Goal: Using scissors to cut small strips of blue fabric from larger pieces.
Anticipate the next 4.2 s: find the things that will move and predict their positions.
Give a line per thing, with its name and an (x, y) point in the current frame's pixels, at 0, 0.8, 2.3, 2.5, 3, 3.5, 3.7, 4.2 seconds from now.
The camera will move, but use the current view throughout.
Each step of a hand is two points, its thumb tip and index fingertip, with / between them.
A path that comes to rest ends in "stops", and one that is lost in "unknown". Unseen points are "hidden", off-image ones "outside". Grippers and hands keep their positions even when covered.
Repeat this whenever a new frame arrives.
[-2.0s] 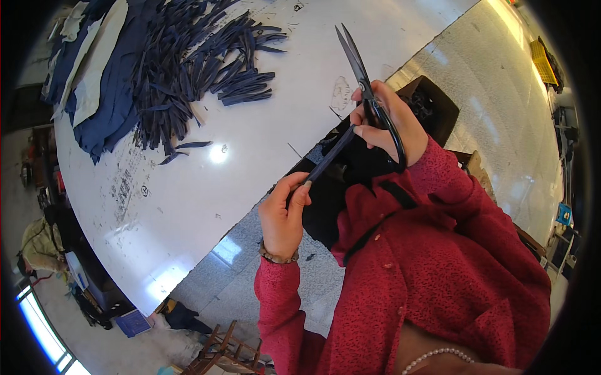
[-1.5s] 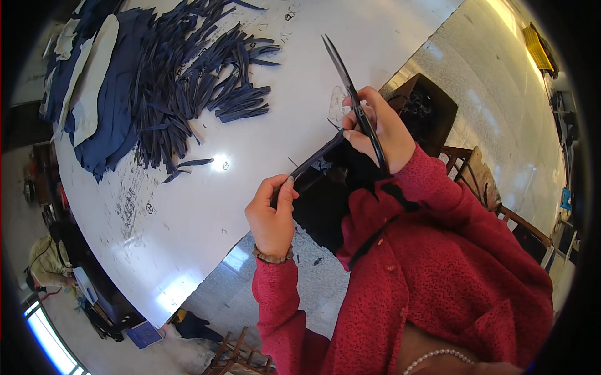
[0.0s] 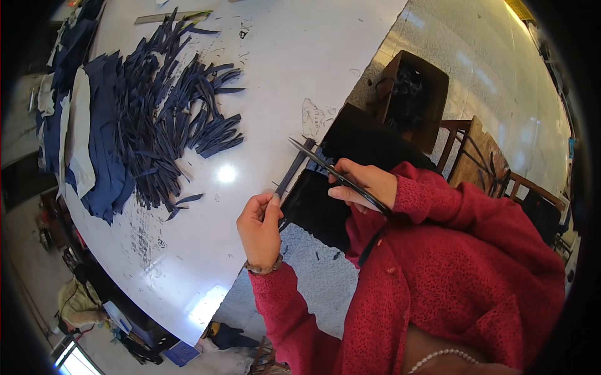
black-handled scissors: (332, 170) (333, 172) (316, 202) (315, 202) (318, 203) (353, 130) (343, 125) (339, 132)
bunch of long blue fabric strips: (292, 172) (293, 172) (295, 172) (295, 173) (273, 195) (245, 150) (317, 173) (321, 189)
left hand: (275, 199)/(277, 197) (276, 200)/(279, 198) (277, 196)/(282, 196) (278, 196)/(281, 196) (270, 199)/(274, 196) (245, 160)/(248, 155) (307, 184)/(311, 179) (307, 202)/(314, 196)
right hand: (333, 192)/(337, 184) (332, 195)/(337, 184) (316, 228)/(324, 207) (314, 225)/(328, 208) (325, 231)/(328, 207) (352, 174)/(348, 147) (338, 182)/(330, 137) (337, 174)/(326, 137)

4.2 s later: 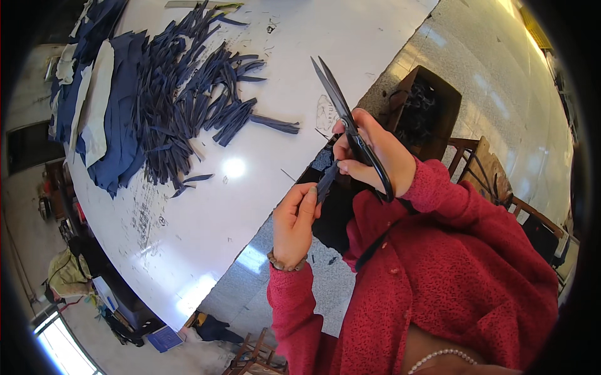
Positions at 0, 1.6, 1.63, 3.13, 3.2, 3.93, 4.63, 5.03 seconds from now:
black-handled scissors: (350, 128) (332, 175) (331, 175) (335, 203) (332, 202) (320, 195) (322, 192) (354, 140)
bunch of long blue fabric strips: (327, 181) (304, 164) (305, 165) (305, 162) (305, 162) (306, 162) (281, 181) (304, 139)
bunch of short blue fabric strips: hidden hidden hidden hidden hidden hidden (299, 149) (306, 131)
left hand: (312, 193)/(319, 189) (286, 186)/(289, 187) (286, 187)/(289, 188) (284, 183)/(286, 185) (284, 183)/(285, 185) (284, 182)/(286, 184) (274, 184)/(278, 184) (299, 144)/(303, 147)
right hand: (344, 168)/(337, 132) (334, 194)/(338, 169) (333, 196)/(338, 173) (340, 232)/(341, 210) (336, 231)/(339, 209) (316, 217)/(327, 202) (320, 216)/(331, 198) (374, 167)/(353, 153)

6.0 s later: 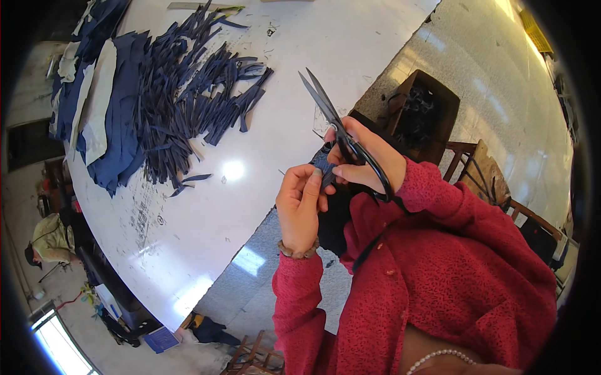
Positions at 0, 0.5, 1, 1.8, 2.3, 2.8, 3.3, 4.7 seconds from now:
black-handled scissors: (341, 133) (338, 121) (340, 119) (339, 127) (339, 133) (338, 141) (338, 155) (335, 127)
left hand: (314, 173)/(317, 171) (301, 183)/(308, 177) (304, 193)/(304, 185) (301, 191)/(305, 186) (305, 194)/(309, 188) (312, 191)/(314, 182) (316, 192)/(323, 180) (321, 193)/(321, 191)

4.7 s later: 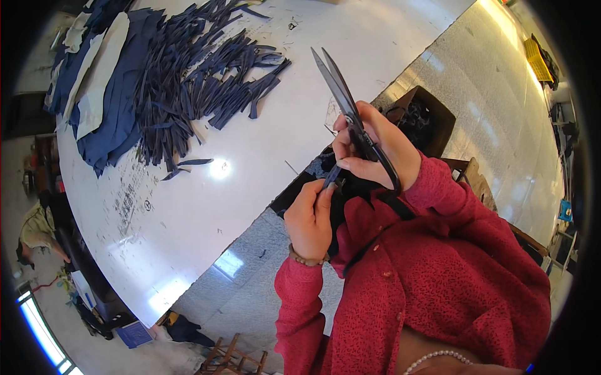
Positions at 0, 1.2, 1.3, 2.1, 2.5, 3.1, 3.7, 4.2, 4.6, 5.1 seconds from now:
black-handled scissors: (353, 121) (342, 124) (348, 130) (337, 170) (340, 169) (342, 166) (337, 201) (324, 195) (322, 193) (360, 140)
bunch of long blue fabric strips: (331, 177) (307, 155) (307, 155) (306, 156) (306, 156) (307, 156) (309, 154) (312, 155) (291, 174) (260, 130)
bunch of short blue fabric strips: hidden hidden hidden hidden hidden hidden hidden hidden (309, 144) (268, 115)
left hand: (326, 188)/(326, 187) (287, 174)/(289, 176) (287, 174)/(289, 177) (286, 178)/(288, 180) (284, 178)/(286, 181) (285, 178)/(288, 181) (287, 177)/(290, 178) (287, 177)/(290, 178) (286, 176)/(289, 178) (255, 134)/(258, 133)
right hand: (343, 167)/(339, 130) (336, 142)/(338, 117) (341, 148)/(343, 122) (335, 183)/(337, 190) (337, 181)/(340, 188) (339, 178)/(341, 184) (339, 224)/(341, 208) (317, 216)/(329, 203) (316, 212)/(330, 205) (372, 159)/(358, 158)

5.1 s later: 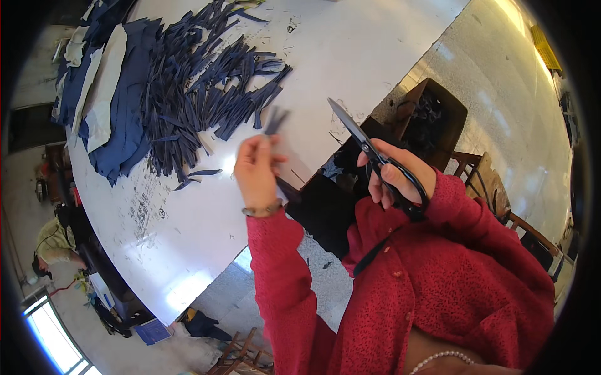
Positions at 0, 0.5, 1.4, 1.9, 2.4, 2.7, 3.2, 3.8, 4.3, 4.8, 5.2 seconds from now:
black-handled scissors: (367, 147) (360, 119) (366, 136) (349, 204) (333, 200) (331, 200) (331, 203) (333, 200) (330, 198) (362, 179) (365, 117)
bunch of long blue fabric strips: (269, 137) (340, 167) (318, 159) (317, 158) (320, 158) (320, 158) (320, 159) (321, 160) (320, 160) (311, 173) (332, 160)
bunch of short blue fabric strips: (276, 120) (250, 128) (250, 128) (250, 128) (250, 128) (250, 128) hidden hidden hidden hidden hidden
left hand: (263, 142)/(267, 140) (335, 174)/(339, 175) (294, 181)/(296, 180) (294, 180)/(297, 180) (295, 179)/(298, 180) (295, 181)/(297, 179) (293, 183)/(296, 182) (296, 180)/(298, 180) (296, 180)/(298, 180) (298, 169)/(302, 167) (315, 157)/(320, 154)
right hand: (379, 169)/(366, 165) (347, 168)/(345, 134) (352, 170)/(361, 138) (353, 228)/(352, 215) (332, 225)/(336, 207) (329, 224)/(335, 206) (327, 226)/(335, 209) (331, 224)/(334, 206) (328, 218)/(335, 205) (367, 210)/(358, 184) (353, 163)/(352, 130)

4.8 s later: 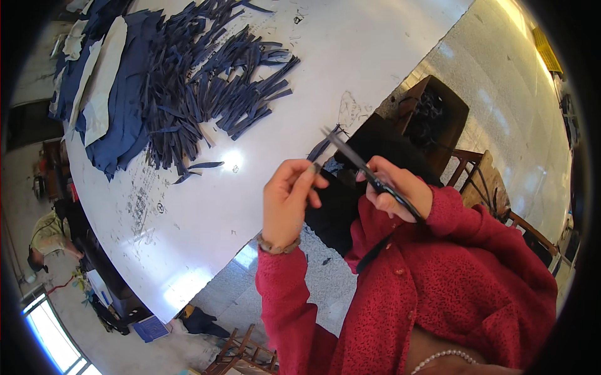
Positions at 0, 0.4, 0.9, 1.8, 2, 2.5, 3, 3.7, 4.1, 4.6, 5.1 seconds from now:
black-handled scissors: (369, 174) (372, 110) (361, 124) (378, 160) (367, 185) (356, 176) (358, 175) (348, 202) (338, 196) (333, 195) (367, 172)
bunch of long blue fabric strips: (316, 169) (338, 155) (346, 173) (312, 164) (310, 150) (316, 157) (319, 155) (321, 154) (320, 157) (319, 162) (317, 168)
left hand: (302, 165)/(306, 163) (321, 152)/(325, 149) (339, 178)/(343, 177) (296, 178)/(298, 177) (290, 174)/(293, 169) (292, 178)/(295, 178) (295, 176)/(297, 178) (298, 176)/(300, 178) unknown
right hand: (376, 206)/(364, 180) (361, 157)/(358, 124) (359, 167)/(353, 133) (371, 186)/(373, 160) (365, 217)/(365, 188) (355, 200)/(357, 181) (358, 194)/(359, 189) (354, 231)/(356, 210) (335, 222)/(344, 205) (330, 217)/(339, 201) (367, 196)/(364, 181)

